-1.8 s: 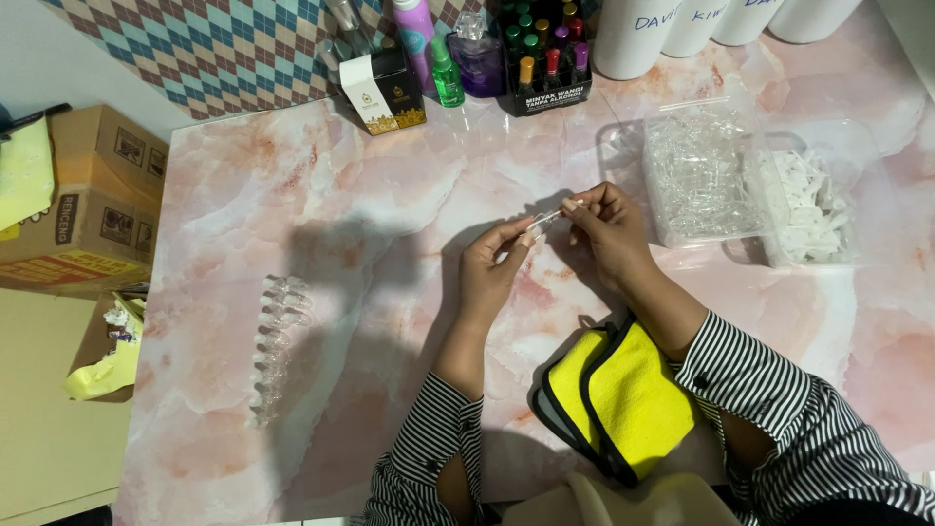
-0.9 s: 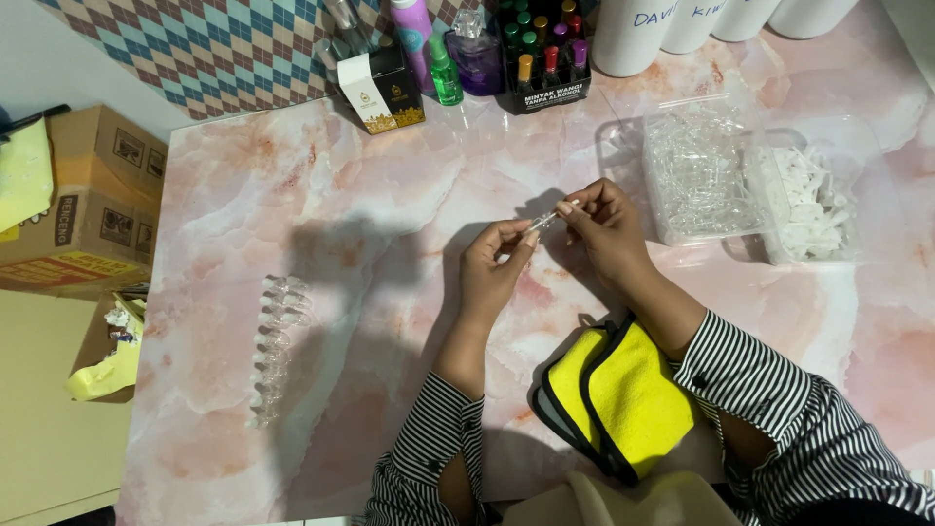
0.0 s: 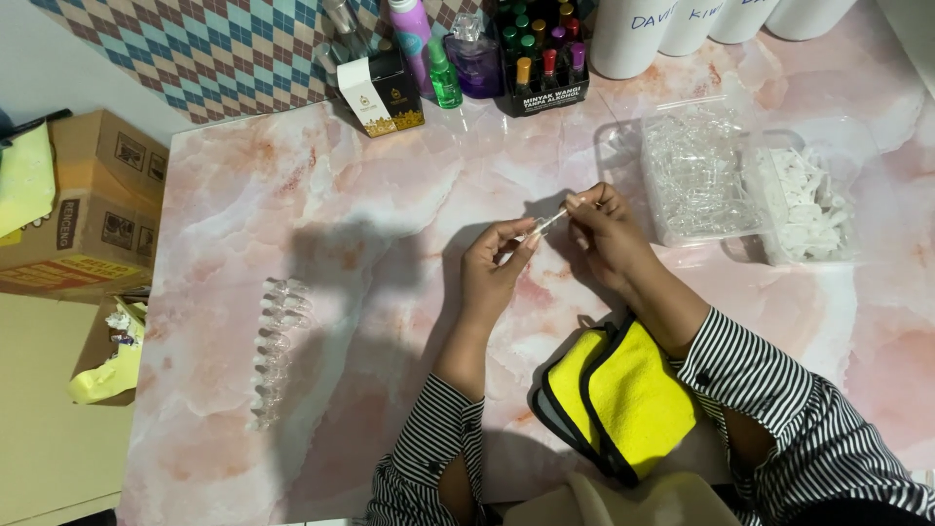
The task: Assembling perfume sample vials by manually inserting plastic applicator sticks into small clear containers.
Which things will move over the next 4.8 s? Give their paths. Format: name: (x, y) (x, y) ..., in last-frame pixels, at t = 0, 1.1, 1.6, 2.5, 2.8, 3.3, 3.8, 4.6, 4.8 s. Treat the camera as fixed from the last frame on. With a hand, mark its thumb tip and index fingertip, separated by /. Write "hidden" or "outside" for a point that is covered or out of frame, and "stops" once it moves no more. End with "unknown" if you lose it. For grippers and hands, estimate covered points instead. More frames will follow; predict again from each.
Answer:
white cotton swab stick: (555, 218) (563, 220) (551, 223) (549, 222) (564, 215) (571, 206) (548, 225) (553, 217) (549, 223)
left hand: (540, 240)/(534, 219) (544, 240)/(538, 226) (521, 226)/(537, 249) (526, 229)/(539, 242) (522, 224)/(535, 234) (541, 244)/(528, 223) (546, 245)/(532, 224) (519, 228)/(529, 241) (520, 228)/(527, 243)

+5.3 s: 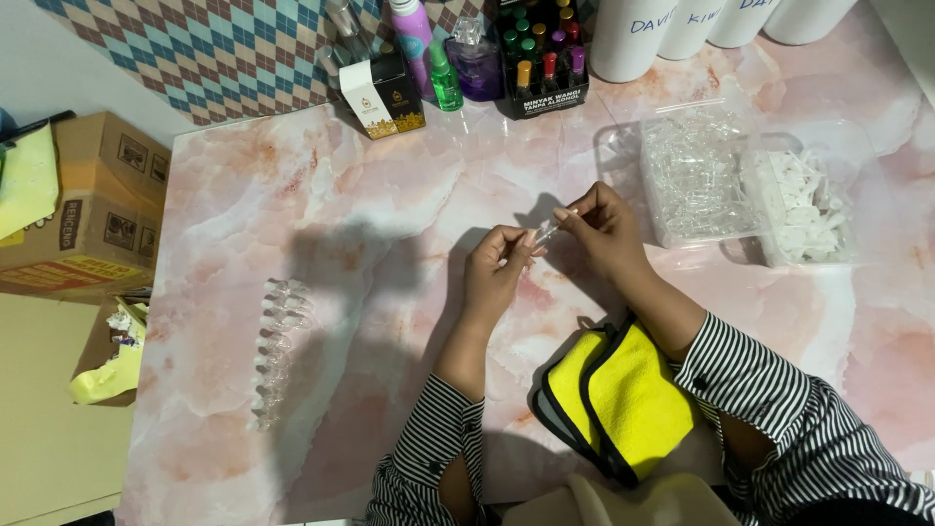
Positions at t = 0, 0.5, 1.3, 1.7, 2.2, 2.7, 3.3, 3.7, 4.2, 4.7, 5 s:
white cotton swab stick: (554, 228) (558, 230) (559, 231) (557, 228) (573, 218) (548, 235) (555, 248) stops
small clear vial: (536, 238) (536, 241) (535, 243) (536, 241) (540, 249) (542, 250) (720, 258) (791, 281) (714, 274) (503, 229) (509, 232)
small white vial cap: hidden hidden hidden hidden hidden hidden hidden hidden (791, 190) (548, 184) (536, 202)
left hand: (534, 239)/(535, 241) (550, 255)/(531, 233) (536, 241)/(537, 230) (546, 251)/(532, 227) (554, 262)/(546, 234) (559, 261)/(553, 232) (733, 278)/(738, 243) (778, 298)/(792, 268) (731, 284)/(738, 261) (517, 232)/(501, 213) (524, 243)/(512, 218)
right hand: (558, 211)/(574, 214) (561, 207)/(578, 213) (562, 208)/(578, 213) (563, 206)/(576, 213) (584, 188)/(592, 196) (546, 236)/(543, 216) (766, 162)/(805, 101) (761, 230)/(758, 211) (783, 198)/(805, 176) (548, 181)/(552, 177) (545, 189)/(553, 181)

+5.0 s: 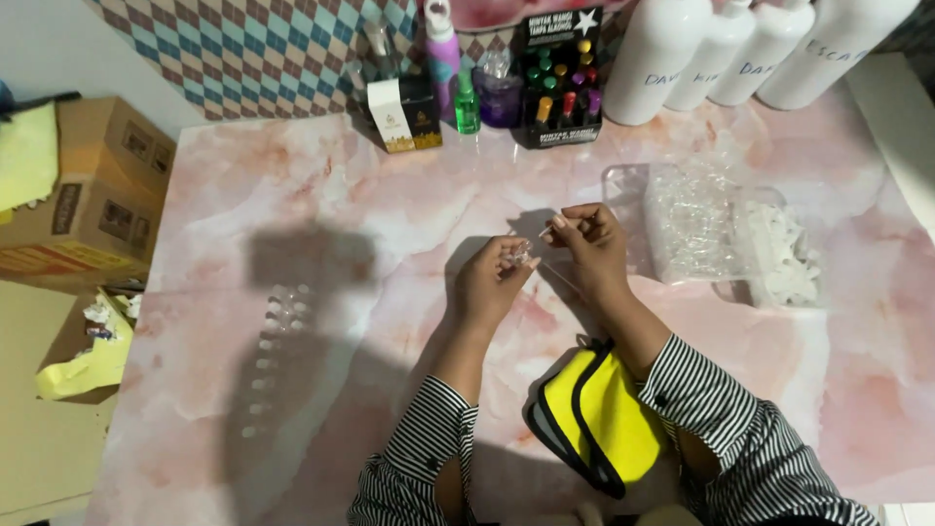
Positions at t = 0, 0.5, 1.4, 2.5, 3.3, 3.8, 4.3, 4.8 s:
small clear vial: (519, 257) (523, 260) (518, 256) (351, 388) (320, 250) (313, 258) (322, 257) (290, 268)
small white vial cap: (546, 231) (531, 249) (518, 244) (325, 408) (295, 250) (285, 258) (299, 256) hidden
left hand: (532, 269)/(523, 244) (530, 270)/(521, 248) (521, 270)/(517, 245) (341, 432)/(322, 412) (343, 282)/(300, 273) (356, 280)/(304, 275) (372, 274)/(318, 256) (462, 298)/(457, 278)
right hand: (556, 219)/(564, 212) (542, 235)/(540, 246) (514, 261)/(528, 239) (330, 433)/(314, 405) (309, 263)/(295, 243) (292, 278)/(279, 252) (316, 256)/(286, 227) (459, 284)/(437, 265)

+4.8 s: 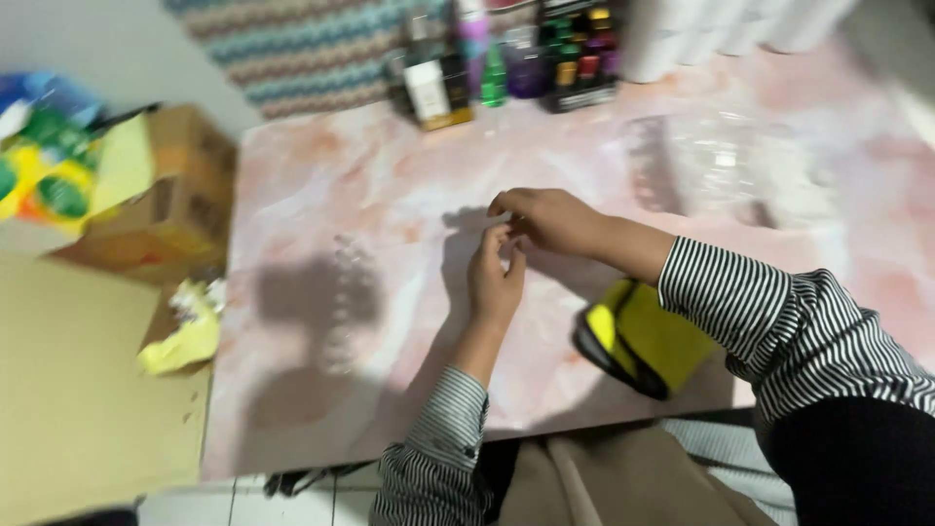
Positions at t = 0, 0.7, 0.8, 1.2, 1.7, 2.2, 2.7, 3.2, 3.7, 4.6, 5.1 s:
white cotton swab stick: (606, 222) (606, 222) (606, 222) (606, 222) (606, 222) (606, 222) (594, 207) (583, 192) (588, 203) stops
small clear vial: hidden hidden hidden (744, 153) (728, 168) (603, 200) (556, 203) (564, 198) (576, 203) (579, 210) (582, 209)
left hand: (518, 247)/(512, 229) (757, 215)/(740, 194) (750, 212)/(735, 191) (747, 208)/(739, 188) (730, 192)/(733, 167) (600, 194)/(603, 191) (559, 200)/(559, 199) (573, 200)/(563, 192) (585, 207)/(576, 194) (591, 216)/(582, 202) (598, 217)/(586, 204)
right hand: (515, 232)/(496, 214) (723, 175)/(718, 146) (711, 174)/(706, 160) (735, 156)/(731, 142) (718, 172)/(713, 158) (650, 221)/(643, 213) (601, 220)/(589, 196) (590, 202)/(586, 192) (593, 198)/(590, 196) (601, 195)/(612, 189) (603, 195)/(616, 188)

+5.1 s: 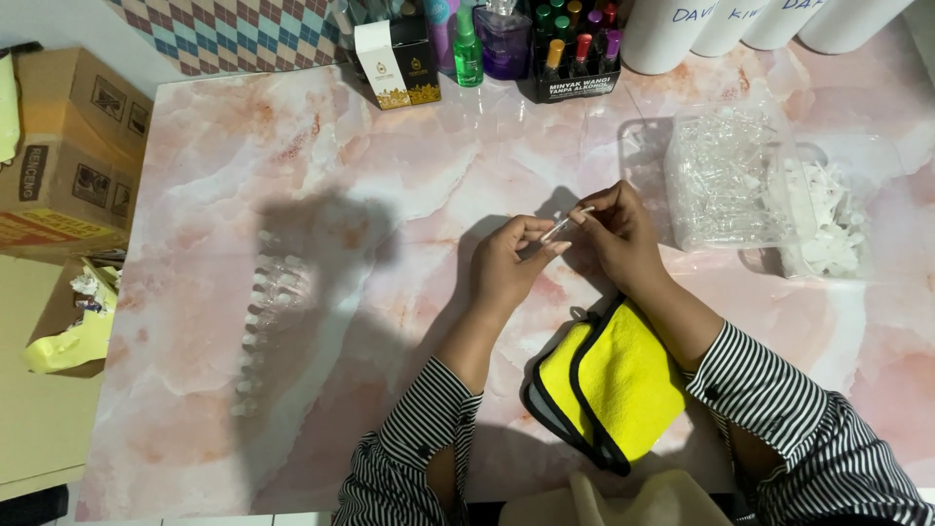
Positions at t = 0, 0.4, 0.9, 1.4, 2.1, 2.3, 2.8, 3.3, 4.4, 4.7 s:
white cotton swab stick: (565, 222) (568, 222) (572, 221) (571, 218) (571, 216) (568, 219) (590, 209) (578, 221) stops
left hand: (566, 245)/(553, 227) (567, 248)/(554, 227) (565, 241)/(557, 224) (543, 222)/(553, 224) (559, 239)/(542, 218) (558, 237)/(543, 218) (548, 222)/(550, 227) (567, 238)/(559, 226) (556, 229)/(557, 243) (554, 225)/(555, 239)
right hand: (576, 215)/(593, 207) (578, 215)/(593, 208) (583, 211)/(595, 204) (577, 216)/(589, 207) (578, 214)/(596, 208) (574, 216)/(592, 209) (598, 201)/(616, 199) (582, 215)/(597, 212) stops

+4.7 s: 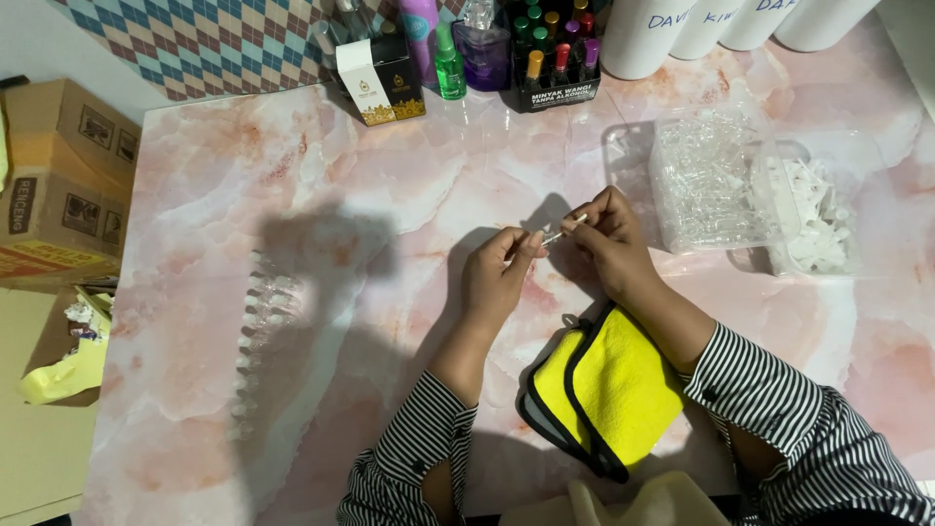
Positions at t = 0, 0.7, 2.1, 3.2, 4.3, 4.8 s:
white cotton swab stick: (562, 231) (579, 219) (563, 232) (585, 214) (562, 230) (560, 233)
left hand: (540, 234)/(543, 248) (545, 244)/(535, 233) (552, 247)/(540, 228) (545, 241)/(531, 226) (558, 255)/(542, 227) (534, 235)/(542, 227)
right hand: (566, 223)/(584, 219) (588, 208)/(608, 205) (572, 221)/(588, 221) (594, 203)/(616, 206) (569, 220)/(586, 221) (570, 219)/(586, 219)

